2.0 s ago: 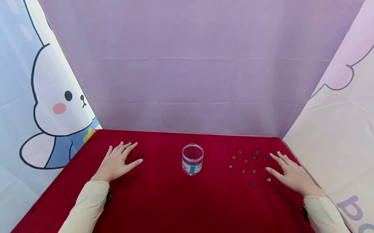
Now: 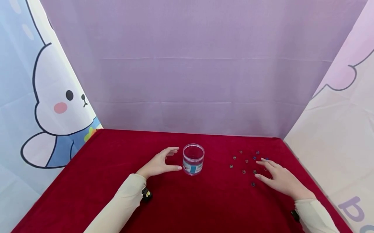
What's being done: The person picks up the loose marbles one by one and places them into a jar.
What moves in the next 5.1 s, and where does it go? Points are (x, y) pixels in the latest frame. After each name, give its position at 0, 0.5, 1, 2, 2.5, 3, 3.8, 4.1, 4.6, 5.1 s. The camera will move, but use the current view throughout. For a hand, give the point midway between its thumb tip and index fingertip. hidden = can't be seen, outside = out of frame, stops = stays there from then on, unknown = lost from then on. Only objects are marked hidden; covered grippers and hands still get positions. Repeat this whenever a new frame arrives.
dark glass marble: (254, 184) (254, 184) (254, 184) (253, 183) (254, 182) (252, 180) (245, 174) (241, 171) (233, 165) (227, 159)
left hand: (178, 158) (184, 157) (188, 157) (194, 156) stops
right hand: (256, 170) (254, 175) (252, 182) (251, 186) (252, 185) (250, 184) (243, 176) (240, 174) (233, 168) (226, 163)

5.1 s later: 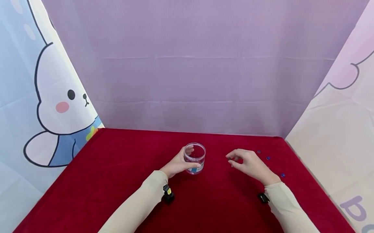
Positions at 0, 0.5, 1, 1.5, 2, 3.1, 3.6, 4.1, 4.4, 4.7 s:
dark glass marble: (228, 159) (222, 155) (212, 153) (205, 150) (201, 150) hidden hidden hidden hidden hidden
right hand: (227, 162) (220, 158) (210, 156) (204, 152) (199, 152) (207, 155) (218, 157) (229, 159) (235, 160) (240, 163)

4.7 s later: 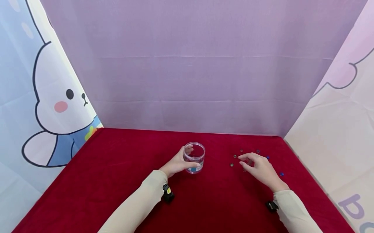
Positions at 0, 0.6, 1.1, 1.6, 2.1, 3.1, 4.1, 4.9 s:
brownish glass marble: (245, 170) (245, 170) (245, 170) (245, 170) (244, 170) (244, 168) (239, 162) (230, 157)
right hand: (239, 163) (243, 166) (244, 169) (242, 171) (242, 172) (243, 170) (237, 163) (228, 159)

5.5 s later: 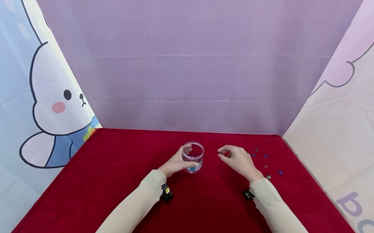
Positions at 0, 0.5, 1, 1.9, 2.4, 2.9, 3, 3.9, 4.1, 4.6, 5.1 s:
brownish glass marble: (220, 153) (212, 150) (204, 148) hidden hidden hidden hidden hidden hidden hidden hidden
right hand: (218, 155) (210, 152) (201, 150) (197, 150) (201, 150) (209, 151) (211, 151) (226, 154) (227, 155) (228, 159) (228, 164)

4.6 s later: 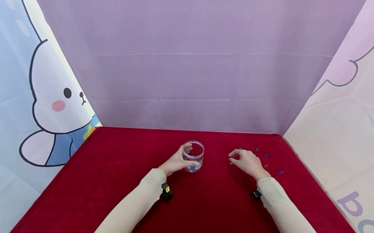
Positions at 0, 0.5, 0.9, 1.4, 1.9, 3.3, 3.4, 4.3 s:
greenish glass marble: (231, 163) (231, 163) (231, 163) (231, 163) (231, 163) (225, 156) (225, 155) (217, 150)
right hand: (229, 159) (228, 163) (229, 165) (229, 166) (229, 165) (224, 158) (223, 157) (214, 151)

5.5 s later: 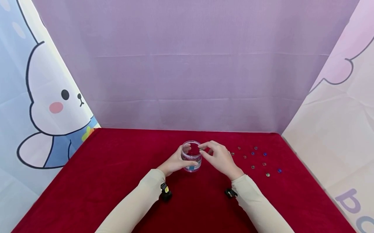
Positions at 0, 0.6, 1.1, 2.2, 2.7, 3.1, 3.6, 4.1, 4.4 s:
right hand: (198, 151) (195, 151) (197, 151) (214, 154) (226, 156) (237, 159) (248, 162) (260, 164) (265, 167)

